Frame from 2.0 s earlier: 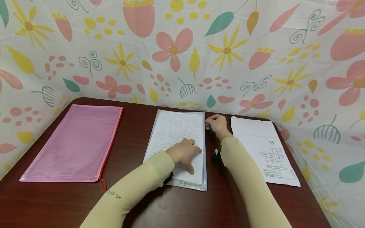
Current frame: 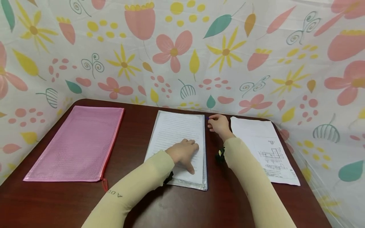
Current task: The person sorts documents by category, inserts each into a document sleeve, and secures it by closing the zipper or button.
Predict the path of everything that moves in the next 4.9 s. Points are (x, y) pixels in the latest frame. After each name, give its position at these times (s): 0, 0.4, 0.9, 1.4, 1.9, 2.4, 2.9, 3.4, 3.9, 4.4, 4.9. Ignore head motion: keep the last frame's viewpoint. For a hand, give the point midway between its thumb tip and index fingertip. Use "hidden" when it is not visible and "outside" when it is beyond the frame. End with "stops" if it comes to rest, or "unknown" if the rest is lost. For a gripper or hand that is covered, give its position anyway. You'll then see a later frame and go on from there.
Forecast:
clear document sleeve with blue zipper: (177, 148) (179, 152) (184, 152) (190, 151) (196, 150) (202, 149) (207, 148) stops
left hand: (202, 161) (202, 161) (189, 157) unknown
right hand: (215, 118) (216, 123) (223, 129) (236, 135) (249, 140) (263, 143) (274, 147) (279, 148) (281, 150) (280, 153) (282, 153)

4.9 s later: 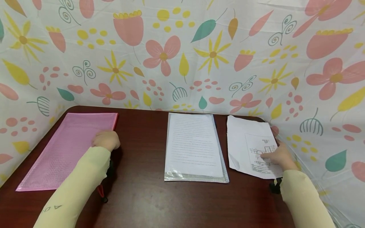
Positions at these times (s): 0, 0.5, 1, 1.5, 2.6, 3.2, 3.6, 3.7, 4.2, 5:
pink mesh zipper sleeve: (74, 150) (78, 149) (90, 146) (102, 144) (121, 142) (129, 141) (132, 141) (133, 141) stops
white sheet with printed diagram: (254, 147) (255, 145) (257, 140) (256, 140) (237, 142) (222, 141) (215, 142) (212, 142) (203, 145) (195, 143)
left hand: (118, 141) (118, 140) (123, 137) (133, 137) (149, 138) (156, 138) (158, 137) (159, 137) (161, 137) (165, 138)
right hand: (272, 149) (282, 149) (284, 145) (283, 145) (262, 145) (248, 141) (241, 140) (237, 140) (228, 140) (219, 137)

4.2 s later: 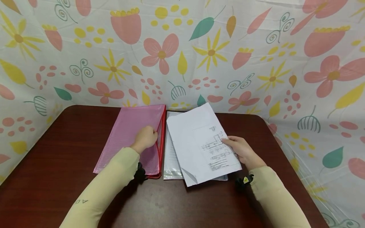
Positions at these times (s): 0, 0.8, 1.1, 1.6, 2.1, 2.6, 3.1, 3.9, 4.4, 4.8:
white sheet with printed diagram: (202, 144) (194, 141) (191, 139) (186, 134) (184, 133) (184, 134) (183, 134) (185, 136) (184, 139) (184, 139)
left hand: (160, 135) (163, 137) (164, 137) (165, 137) (165, 135) (165, 138) (167, 153) (168, 144) (164, 141) (164, 140)
right hand: (227, 139) (217, 135) (215, 132) (210, 130) (208, 130) (207, 130) (206, 129) (209, 136) (210, 142) (211, 141)

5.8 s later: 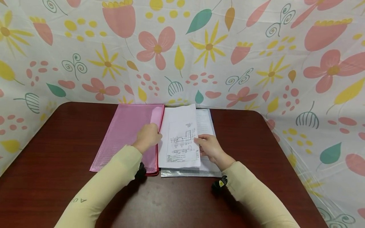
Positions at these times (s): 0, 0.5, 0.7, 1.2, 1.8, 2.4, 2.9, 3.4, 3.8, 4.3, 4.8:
pink mesh zipper sleeve: (130, 137) (130, 137) (130, 137) (131, 137) (133, 136) (135, 136) (135, 135) (137, 135) stops
white sheet with printed diagram: (177, 136) (176, 136) (177, 134) (171, 134) (166, 133) (163, 133) (158, 133) (154, 133) (152, 133) (151, 135) (152, 137)
right hand: (201, 139) (203, 139) (202, 138) (197, 138) (192, 136) (187, 135) (183, 136) (180, 137) (177, 137) (175, 135) (178, 136)

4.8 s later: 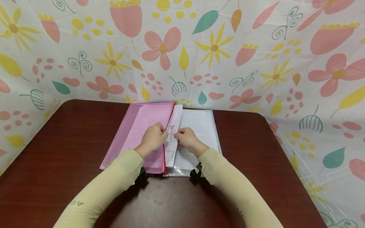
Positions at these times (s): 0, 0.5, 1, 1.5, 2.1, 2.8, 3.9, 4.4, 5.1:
white sheet with printed diagram: (155, 136) (152, 135) (151, 134) (154, 137) (148, 136) (147, 135) (145, 138) stops
left hand: (170, 132) (171, 132) (171, 131) (171, 133) (171, 132) (171, 129) (174, 150) (174, 154) (174, 155)
right hand: (181, 137) (178, 136) (177, 134) (179, 134) (177, 134) (178, 131) (179, 173) (181, 172) (181, 170)

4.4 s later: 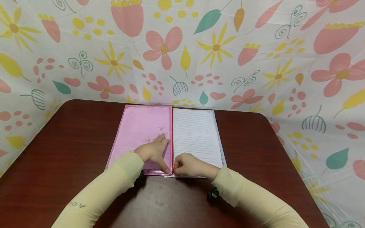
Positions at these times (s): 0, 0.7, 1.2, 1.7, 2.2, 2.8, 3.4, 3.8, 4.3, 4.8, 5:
right hand: (182, 173) (182, 170) (181, 164) (181, 162) (181, 155) (181, 149) (180, 144) (180, 141) (179, 138) (179, 136) (179, 134)

